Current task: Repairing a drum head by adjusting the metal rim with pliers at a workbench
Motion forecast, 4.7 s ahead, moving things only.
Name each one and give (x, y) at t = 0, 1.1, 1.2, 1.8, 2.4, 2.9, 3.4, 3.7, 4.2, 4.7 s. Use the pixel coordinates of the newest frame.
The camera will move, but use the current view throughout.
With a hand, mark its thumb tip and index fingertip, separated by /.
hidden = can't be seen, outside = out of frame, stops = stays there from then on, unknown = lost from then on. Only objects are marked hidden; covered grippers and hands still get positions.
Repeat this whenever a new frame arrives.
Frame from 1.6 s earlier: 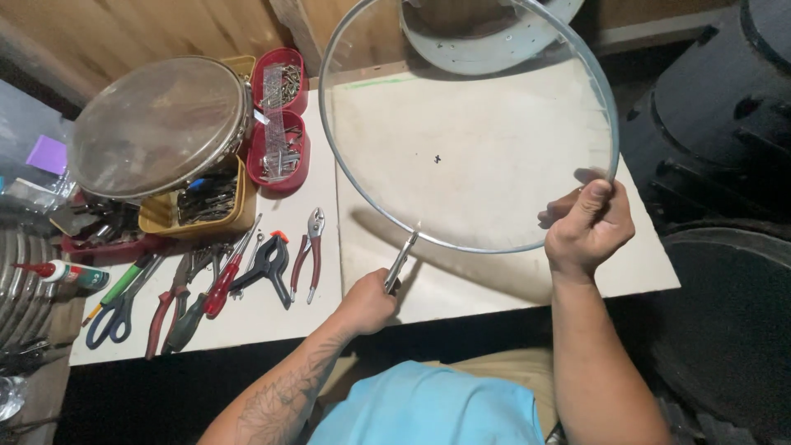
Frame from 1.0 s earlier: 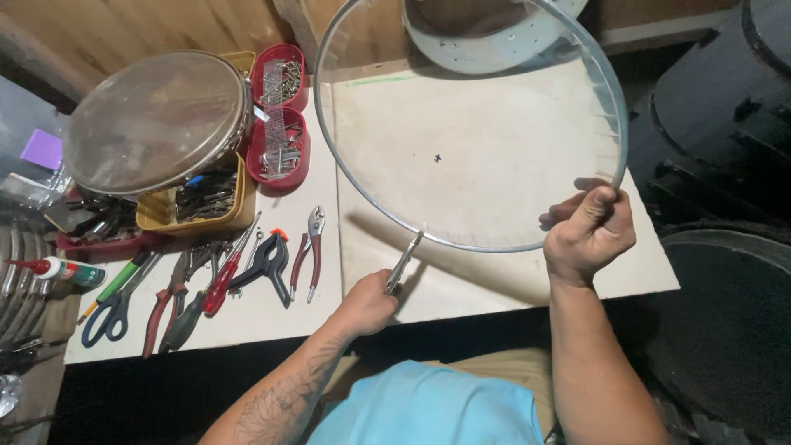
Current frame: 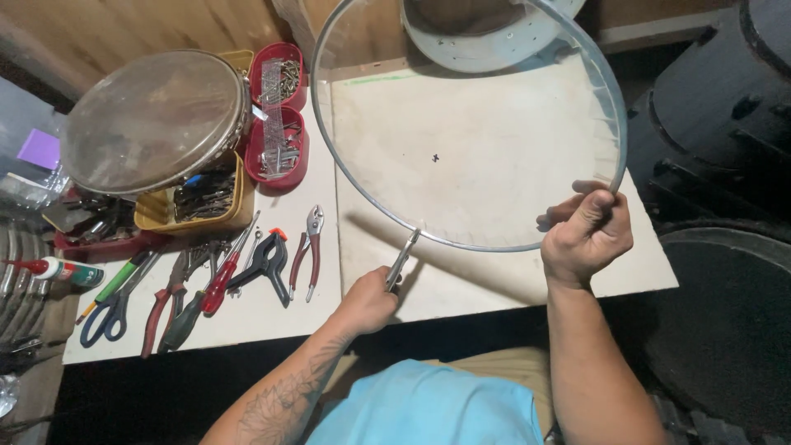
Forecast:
silver locking pliers: (402, 261) (407, 264) (407, 264) (389, 250) (390, 246) (390, 245) (388, 245) (388, 244) (391, 245) (394, 247)
left hand: (386, 299)/(395, 285) (398, 302)/(402, 291) (395, 301)/(402, 290) (376, 285)/(377, 270) (376, 283)/(380, 268) (375, 281)/(380, 266) (375, 284)/(381, 267) (374, 279)/(379, 264) (377, 280)/(382, 264) (378, 283)/(386, 266)
right hand: (607, 196)/(571, 190) (604, 193)/(568, 187) (611, 193)/(575, 187) (613, 169)/(574, 179) (606, 170)/(558, 194) (601, 171)/(552, 194) (598, 176)/(548, 199) (595, 176)/(546, 200) (595, 179)/(543, 201) (592, 182)/(541, 205)

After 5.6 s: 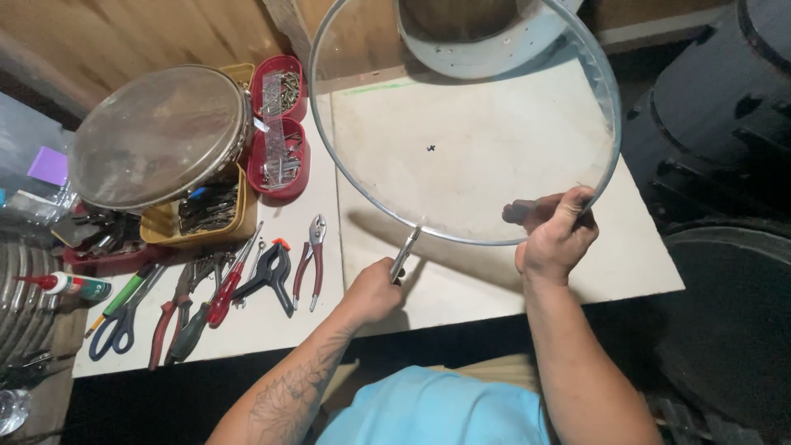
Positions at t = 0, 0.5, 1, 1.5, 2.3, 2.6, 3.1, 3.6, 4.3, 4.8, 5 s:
clear drum head with metal rim: (465, 106) (464, 106) (467, 103) (466, 100) (463, 99) (463, 99) (460, 100) (457, 100) (455, 106) (454, 106) (443, 112)
silver locking pliers: (403, 255) (407, 255) (412, 256) (416, 257) (398, 247) (405, 249) (407, 250) (413, 253) (391, 243) (396, 247) (404, 249)
right hand: (590, 190)/(539, 210) (586, 192)/(534, 210) (584, 191)/(529, 212) (580, 194)/(527, 213) (602, 177)/(535, 198) (598, 182)/(530, 197) (592, 192)/(524, 206) (586, 192)/(520, 205) (611, 174)/(544, 188) (603, 186)/(531, 196) (596, 192)/(530, 200)

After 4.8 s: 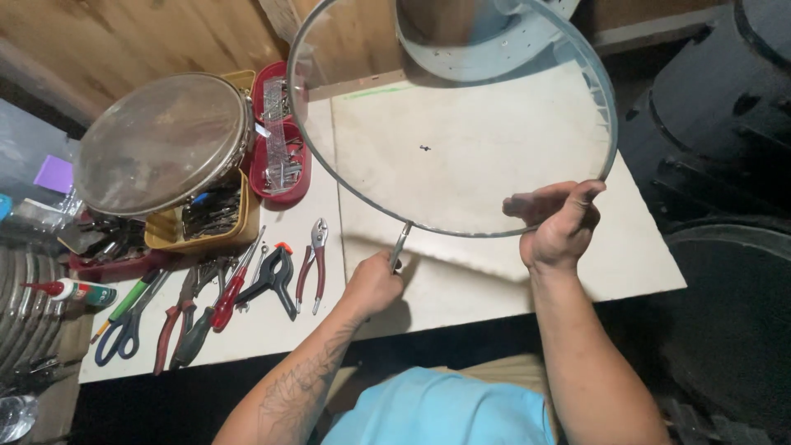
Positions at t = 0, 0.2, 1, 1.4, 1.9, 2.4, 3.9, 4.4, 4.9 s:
clear drum head with metal rim: (452, 108) (442, 114) (442, 112) (432, 117) (460, 122) (453, 121) (447, 124) (478, 117) (481, 125)
silver locking pliers: (398, 248) (406, 250) (413, 254) (416, 254) (390, 249) (393, 253) (399, 255) (369, 266) (381, 298)
left hand: (402, 288)/(406, 278) (400, 283)/(404, 273) (412, 290)/(413, 283) (417, 289)/(419, 283) (383, 280)/(382, 274) (388, 284)/(386, 279) (400, 278)/(393, 282) (354, 263)/(371, 277) (348, 316)/(398, 304)
right hand: (602, 184)/(531, 196) (595, 190)/(530, 200) (594, 196)/(527, 203) (581, 198)/(520, 201) (596, 180)/(538, 197) (582, 177)/(529, 194) (576, 180)/(524, 199) (603, 181)/(548, 199) (614, 187)/(559, 207)

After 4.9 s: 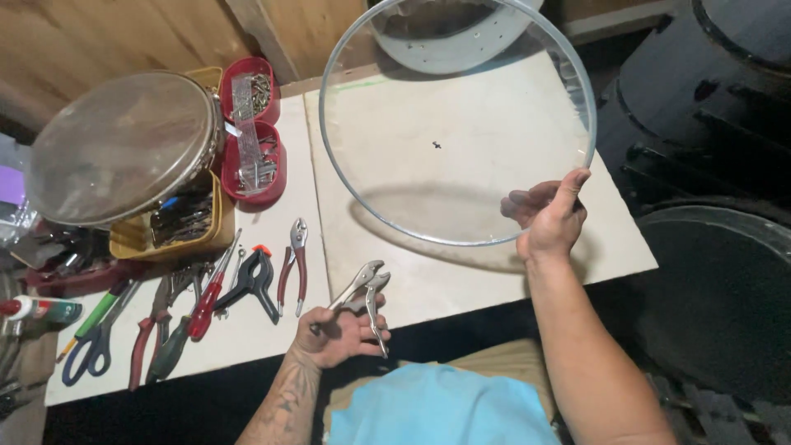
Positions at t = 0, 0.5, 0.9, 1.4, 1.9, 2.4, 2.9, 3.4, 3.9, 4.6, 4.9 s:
clear drum head with metal rim: (457, 117) (458, 115) (484, 104) (570, 97) (638, 99) (612, 91) (608, 97) (588, 95) (576, 93) (570, 97) (559, 106)
silver locking pliers: (365, 295) (395, 282) (418, 273) (458, 262) (490, 260) (484, 259) (491, 263) (484, 261) (475, 260) (446, 252) (445, 253)
left hand: (332, 316)/(383, 301) (398, 335)/(409, 291) (422, 324)/(424, 268) (452, 308)/(455, 288) (478, 310)/(487, 288) (474, 309)/(482, 291) (479, 312)/(488, 295) (475, 311)/(482, 289) (467, 308)/(473, 288) (438, 293)/(441, 267) (436, 298)/(439, 268)
right hand: (588, 174)/(536, 196) (587, 173)/(531, 192) (618, 175)/(558, 192) (702, 200)/(629, 208) (784, 224)/(692, 225) (751, 216)/(670, 218) (733, 222)/(656, 222) (710, 209)/(640, 214) (692, 207)/(615, 210) (722, 191)/(644, 196) (705, 196)/(637, 204)

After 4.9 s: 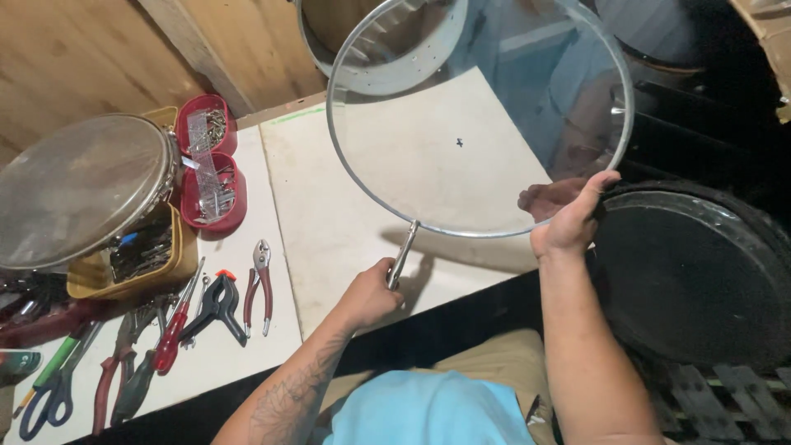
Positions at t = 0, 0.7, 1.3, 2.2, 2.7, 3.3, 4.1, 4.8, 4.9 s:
clear drum head with metal rim: (480, 109) (467, 101) (466, 99) (463, 96) (453, 99) (460, 94) (453, 96) (459, 109) (457, 108)
left hand: (396, 299)/(399, 271) (398, 299)/(404, 271) (398, 299)/(404, 270) (404, 300)/(410, 272) (410, 301)/(417, 272) (403, 295)/(410, 268) (403, 294)/(410, 271) (397, 293)/(400, 267) (394, 291)/(398, 267)
right hand: (609, 173)/(559, 188) (601, 176)/(545, 189) (594, 179)/(543, 184) (586, 179)/(547, 180) (580, 186)/(533, 194) (582, 182)/(528, 193) (577, 185)/(511, 194) (586, 174)/(541, 187) (587, 175)/(539, 183)

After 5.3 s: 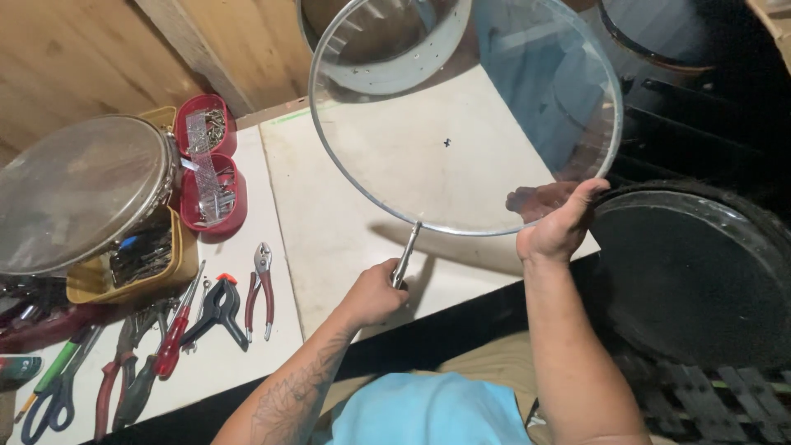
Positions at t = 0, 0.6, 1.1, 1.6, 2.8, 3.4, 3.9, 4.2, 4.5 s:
clear drum head with metal rim: (465, 109) (462, 107) (469, 106) (461, 108) (468, 124) (459, 120) (451, 122) stops
silver locking pliers: (405, 256) (412, 257) (415, 258) (418, 261) (390, 251) (393, 252) (400, 256) (400, 254) (407, 259)
left hand: (403, 299)/(407, 273) (409, 299)/(411, 273) (410, 304)/(414, 281) (413, 306)/(418, 285) (387, 287)/(385, 258) (391, 290)/(391, 269) (400, 297)/(401, 281) stops
right hand: (602, 178)/(550, 189) (591, 187)/(554, 188) (598, 188)/(550, 199) (594, 192)/(530, 200) (609, 183)/(550, 198) (595, 173)/(552, 188) (587, 170)/(544, 193) (581, 172)/(537, 194) (579, 173)/(534, 194)

